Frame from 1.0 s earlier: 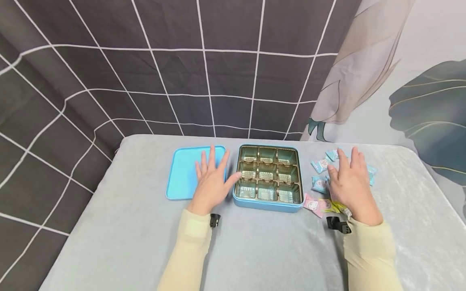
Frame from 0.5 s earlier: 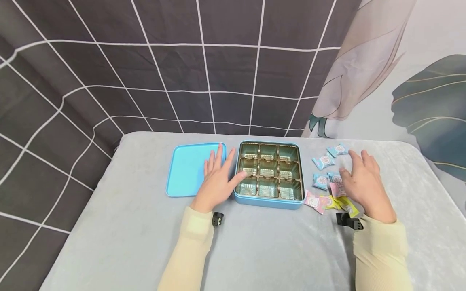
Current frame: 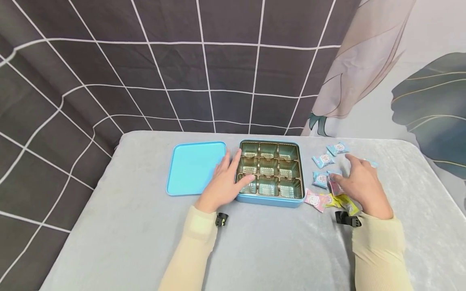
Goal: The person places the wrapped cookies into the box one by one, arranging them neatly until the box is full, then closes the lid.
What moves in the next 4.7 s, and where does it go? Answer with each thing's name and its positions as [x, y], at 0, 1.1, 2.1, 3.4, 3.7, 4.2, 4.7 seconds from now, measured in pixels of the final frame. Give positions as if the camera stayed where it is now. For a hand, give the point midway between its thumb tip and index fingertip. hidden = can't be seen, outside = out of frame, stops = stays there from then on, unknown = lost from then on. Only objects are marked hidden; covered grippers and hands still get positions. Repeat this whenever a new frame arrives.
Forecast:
light blue wrapped cookie: [334, 175] [336, 175] [335, 176] [318, 159] [310, 154] [300, 150] [293, 148]
left hand: [250, 161] [254, 174] stops
right hand: [346, 165] [343, 175] [342, 188] [325, 160] [318, 155] [306, 151] [299, 149]

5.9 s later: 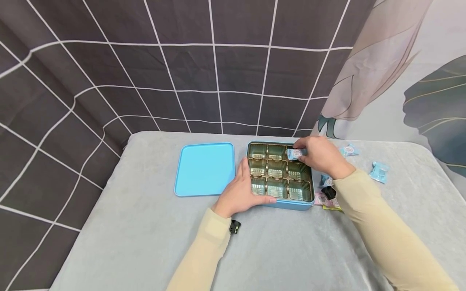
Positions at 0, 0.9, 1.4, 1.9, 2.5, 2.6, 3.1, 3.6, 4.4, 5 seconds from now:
right hand: [301, 152] [295, 155] [295, 155] [302, 148] [322, 145] [325, 144] [337, 144] [340, 141] [343, 143] [348, 151]

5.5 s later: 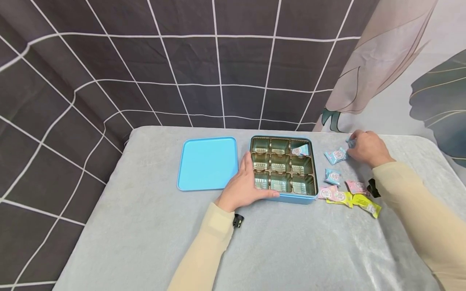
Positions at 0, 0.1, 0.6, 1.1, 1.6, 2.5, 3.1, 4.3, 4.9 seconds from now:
light blue wrapped cookie: [351, 143] [351, 141] [348, 144] [347, 146] [347, 144] [345, 137] [342, 134] [329, 131] [318, 131]
right hand: [359, 143] [361, 141] [357, 148] [357, 147] [357, 145] [352, 141] [349, 137] [336, 131] [325, 131]

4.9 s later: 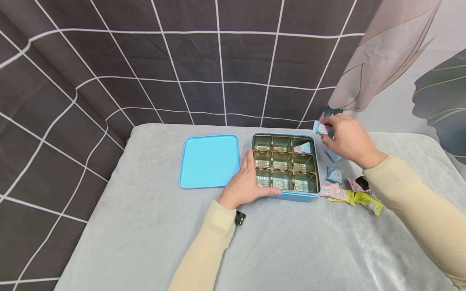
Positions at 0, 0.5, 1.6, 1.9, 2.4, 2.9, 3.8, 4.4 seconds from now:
light blue wrapped cookie: [321, 129] [312, 131] [293, 138] [289, 139] [282, 143] [280, 145] stops
right hand: [327, 129] [318, 131] [297, 136] [295, 139] [289, 142] [287, 145] [285, 147] [283, 148]

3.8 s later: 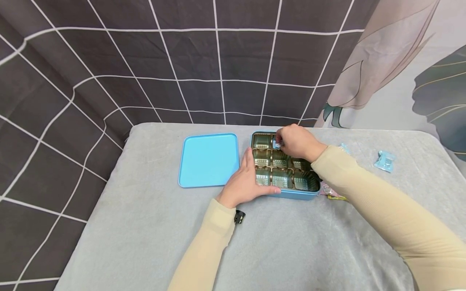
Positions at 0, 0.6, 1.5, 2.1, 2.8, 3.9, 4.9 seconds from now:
right hand: [285, 145] [283, 146] [282, 145] [285, 143] [298, 134] [321, 138] [337, 146]

